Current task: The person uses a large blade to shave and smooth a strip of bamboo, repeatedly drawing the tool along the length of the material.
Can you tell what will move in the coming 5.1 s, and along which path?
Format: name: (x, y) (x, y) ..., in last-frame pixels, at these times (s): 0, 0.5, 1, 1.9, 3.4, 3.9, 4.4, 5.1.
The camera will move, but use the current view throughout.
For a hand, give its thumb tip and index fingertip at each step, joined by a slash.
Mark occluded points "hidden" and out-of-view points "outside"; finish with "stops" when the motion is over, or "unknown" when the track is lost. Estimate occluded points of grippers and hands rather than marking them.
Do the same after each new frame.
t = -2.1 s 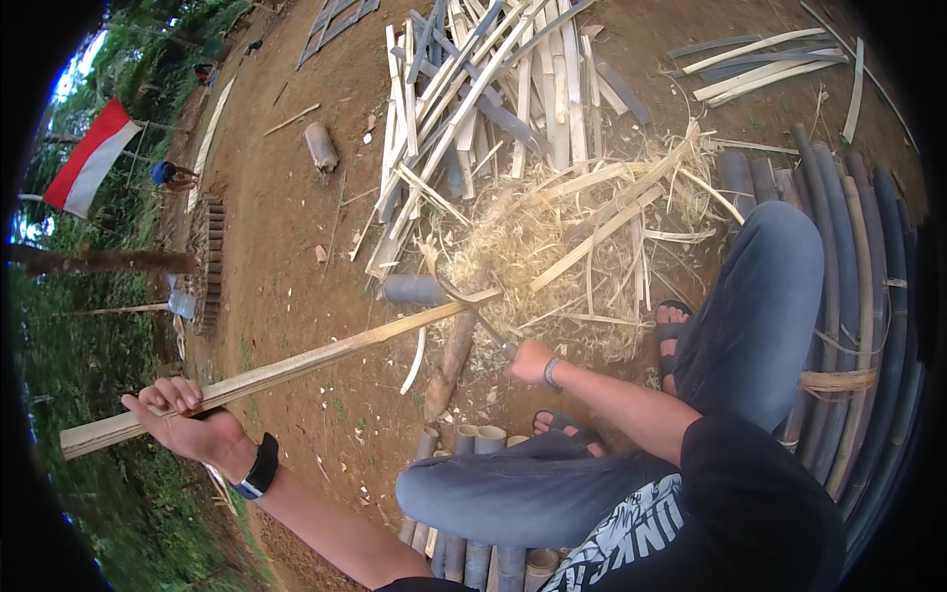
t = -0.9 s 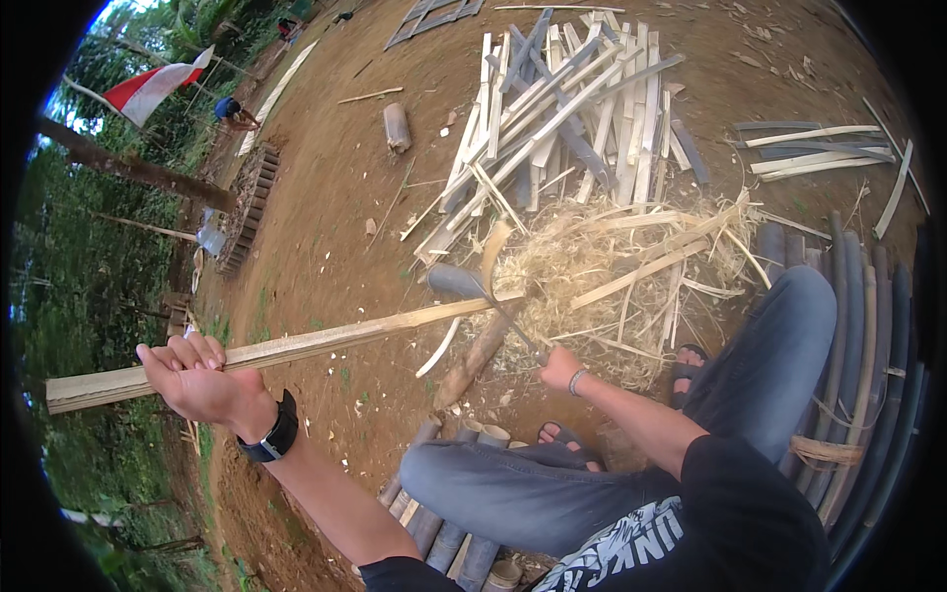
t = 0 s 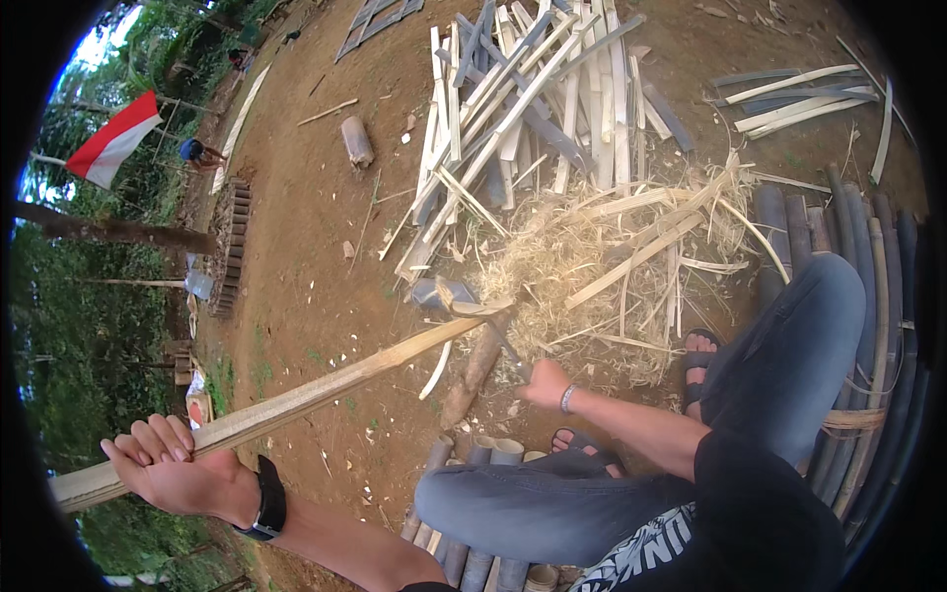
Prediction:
long pale bamboo strip: (303, 397) (326, 382) (334, 375) (345, 365) (345, 369) (335, 371) (329, 388) (310, 401)
machete with dark blade: (503, 340) (496, 339) (486, 337) (516, 334) (498, 341) (530, 322) (463, 335) (511, 348)
left hand: (110, 435)/(148, 455) (103, 428)/(138, 446) (92, 417)/(129, 442) (90, 407)/(125, 432) (97, 424)/(131, 441) (102, 423)/(137, 437) (113, 438)/(147, 451) (304, 379)/(338, 397)
right hand: (526, 388)/(536, 391) (517, 388)/(523, 387) (511, 390)/(517, 386) (523, 384)/(526, 376) (544, 373)/(550, 369) (557, 372)/(561, 366) (527, 378)/(540, 374) (534, 390)/(548, 386)

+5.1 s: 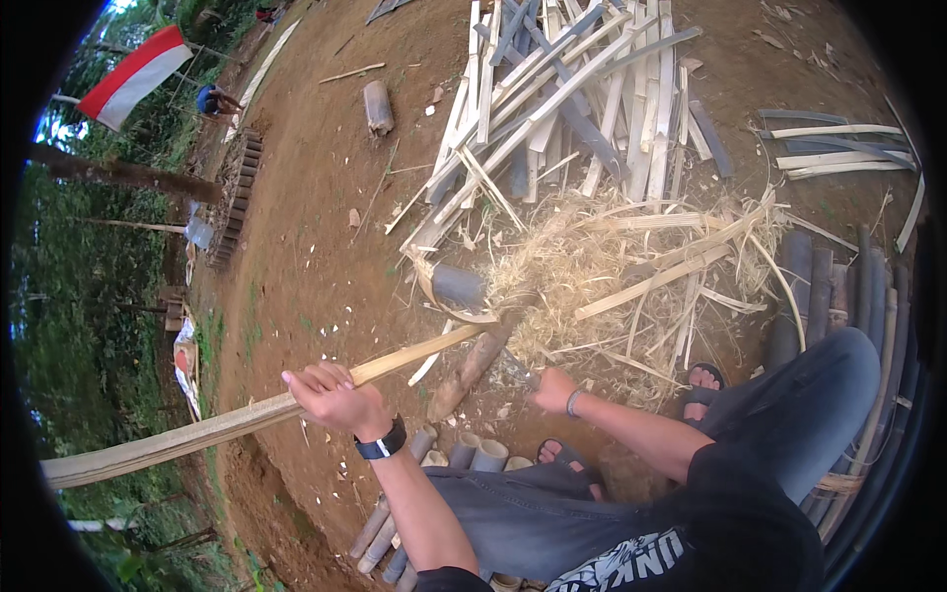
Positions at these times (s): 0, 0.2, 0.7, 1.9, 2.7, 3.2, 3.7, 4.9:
long pale bamboo strip: (290, 403) (294, 398) (301, 384) (303, 377) (261, 353) (184, 381) (195, 382) (229, 358)
machete with dark blade: (506, 355) (440, 378) (518, 349) (513, 348) (516, 322) (512, 327) (511, 329) (539, 336)
left hand: (285, 379)/(321, 402) (274, 379)/(308, 399) (265, 372)/(295, 389) (272, 356)/(304, 372) (281, 342)/(318, 352) (78, 345)/(111, 344) (100, 344)/(130, 352) (110, 305)/(142, 318)
right hand: (525, 402)/(539, 398) (506, 416)/(514, 410) (532, 392)/(541, 393) (529, 391)/(536, 386) (535, 365)/(549, 367) (540, 352)/(562, 348) (536, 359)/(551, 369) (568, 377)/(577, 374)

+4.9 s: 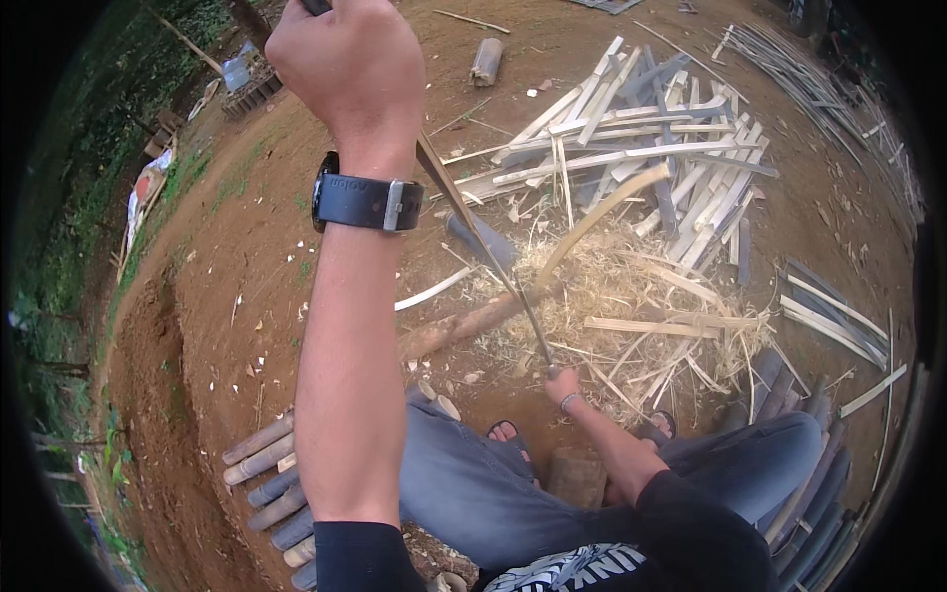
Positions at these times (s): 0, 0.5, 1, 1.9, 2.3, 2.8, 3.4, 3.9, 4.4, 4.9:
long pale bamboo strip: (407, 126) (332, 168) (308, 343) (313, 403) (308, 410) (314, 400) (328, 379) (340, 376) (375, 374) (393, 375)
machete with dark blade: (536, 326) (536, 275) (425, 316) (457, 327) (468, 331) (416, 342) (472, 311) (423, 325) (488, 317) (471, 314)
left hand: outside (227, 52)/(247, 104) (139, 339)/(164, 362) (160, 452)/(196, 467) (165, 454)/(198, 465) (159, 452)/(192, 467) (150, 417)/(192, 444) (145, 422)/(183, 448) (162, 447)/(201, 470) (178, 473)/(222, 495)
right hand: (545, 373)/(553, 374) (538, 343)/(548, 347) (453, 387)/(474, 394) (487, 382)/(501, 420) (486, 375)/(497, 413) (461, 395)/(487, 420) (484, 359)/(498, 398) (463, 377)/(485, 406) (508, 357)/(524, 391) (485, 358)/(498, 390)

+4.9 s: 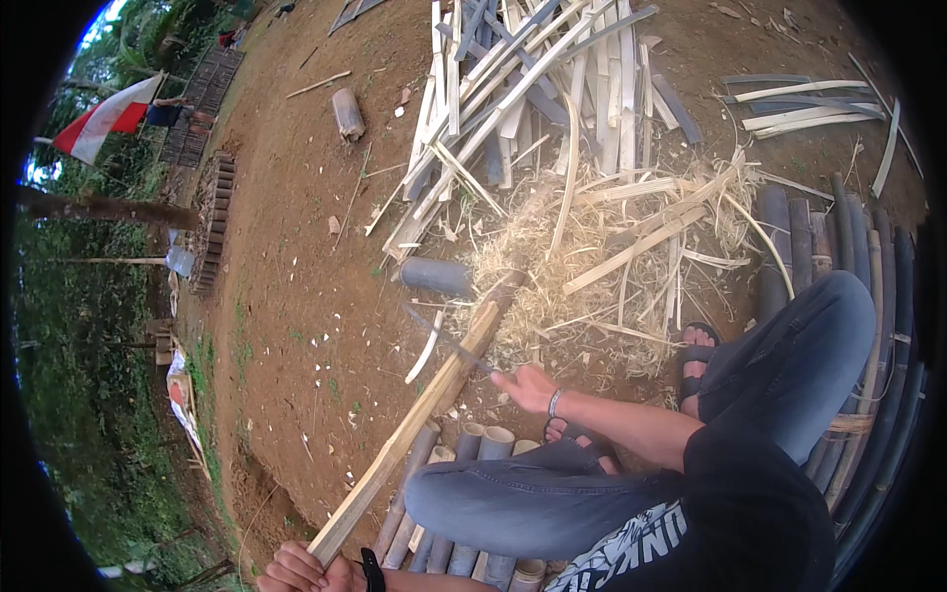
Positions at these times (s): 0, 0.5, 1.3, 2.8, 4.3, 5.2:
long pale bamboo strip: (379, 471) (378, 468) (390, 463) (396, 462) (287, 507) (292, 518)
machete with dark blade: (459, 348) (475, 344) (474, 335) (494, 325) (387, 421) (402, 389)
left hand: outside outside outside outside (233, 571)/(246, 535) outside/(256, 550)
right hand: (492, 379)/(524, 397) (514, 361)/(547, 375) (511, 372)/(549, 384) (517, 355)/(551, 373) (453, 451)/(492, 455) (470, 444)/(492, 425)

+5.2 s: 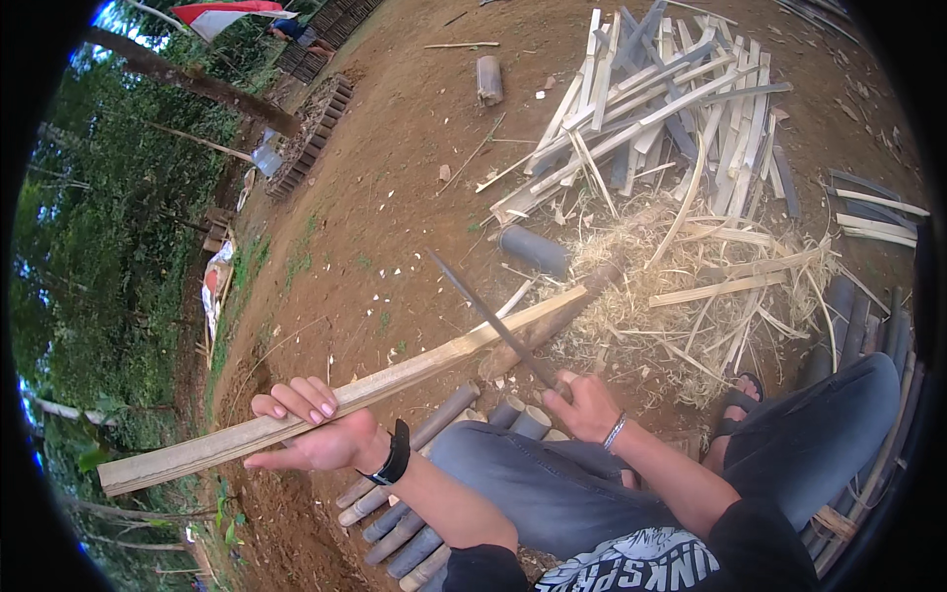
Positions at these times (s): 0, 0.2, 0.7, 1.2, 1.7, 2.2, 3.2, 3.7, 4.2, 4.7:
long pale bamboo strip: (348, 397) (349, 395) (336, 407) (356, 402) (367, 387) (393, 376) (401, 371) (423, 360) (432, 351) (434, 345)
machete with dark blade: (496, 323) (481, 359) (518, 344) (526, 320) (501, 328) (536, 313) (552, 300) (516, 316) (571, 300) (554, 310)
left hand: (244, 464)/(284, 418) (246, 456)/(287, 414) (255, 457)/(291, 415) (255, 464)/(294, 422) (251, 453)/(294, 416) (248, 457)/(289, 417) (244, 450)/(289, 414) (236, 450)/(284, 409) (232, 441)/(279, 402) (224, 432)/(274, 391)
right hand: (543, 395)/(560, 390) (538, 403)/(567, 389) (573, 392)/(591, 401) (561, 362)/(568, 401) (544, 373)/(551, 409) (563, 359)/(572, 391) (575, 342)/(581, 380) (553, 354)/(572, 383) (580, 332)/(595, 367) (575, 349)/(588, 379)

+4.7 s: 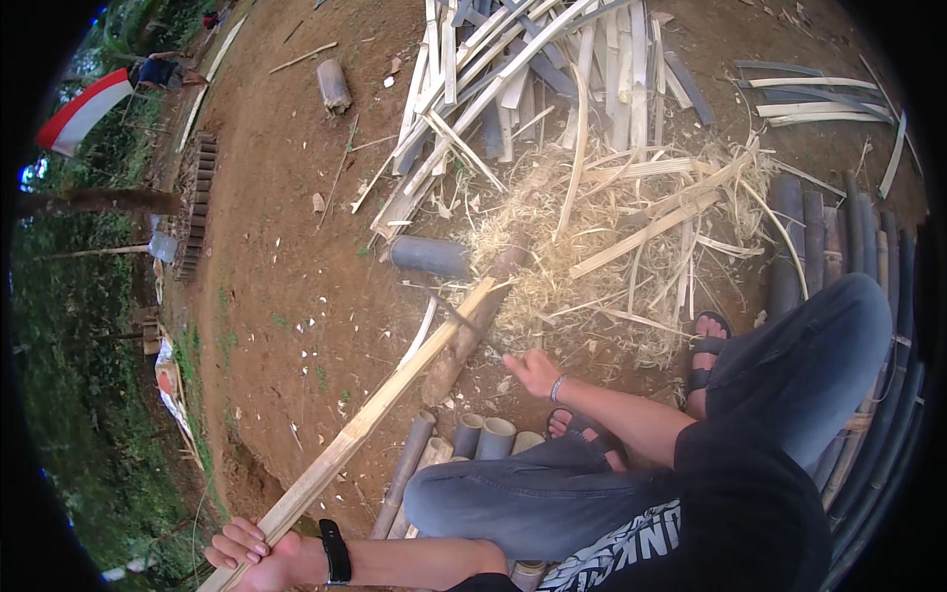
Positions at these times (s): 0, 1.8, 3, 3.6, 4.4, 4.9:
long pale bamboo strip: (343, 447) (335, 480) (423, 446) (441, 414) (300, 427) (256, 372)
machete with dark blade: (466, 323) (421, 345) (513, 291) (535, 287) (489, 246) (514, 185)
left hand: outside/(232, 560) outside/(252, 578) outside (284, 586)/(308, 576) (221, 461)/(263, 463) (182, 371)/(222, 390)
right hand: (503, 358)/(531, 377) (474, 387)/(514, 403) (544, 327)/(559, 360) (567, 319)/(580, 351) (534, 299)/(542, 338) (543, 263)/(535, 308)

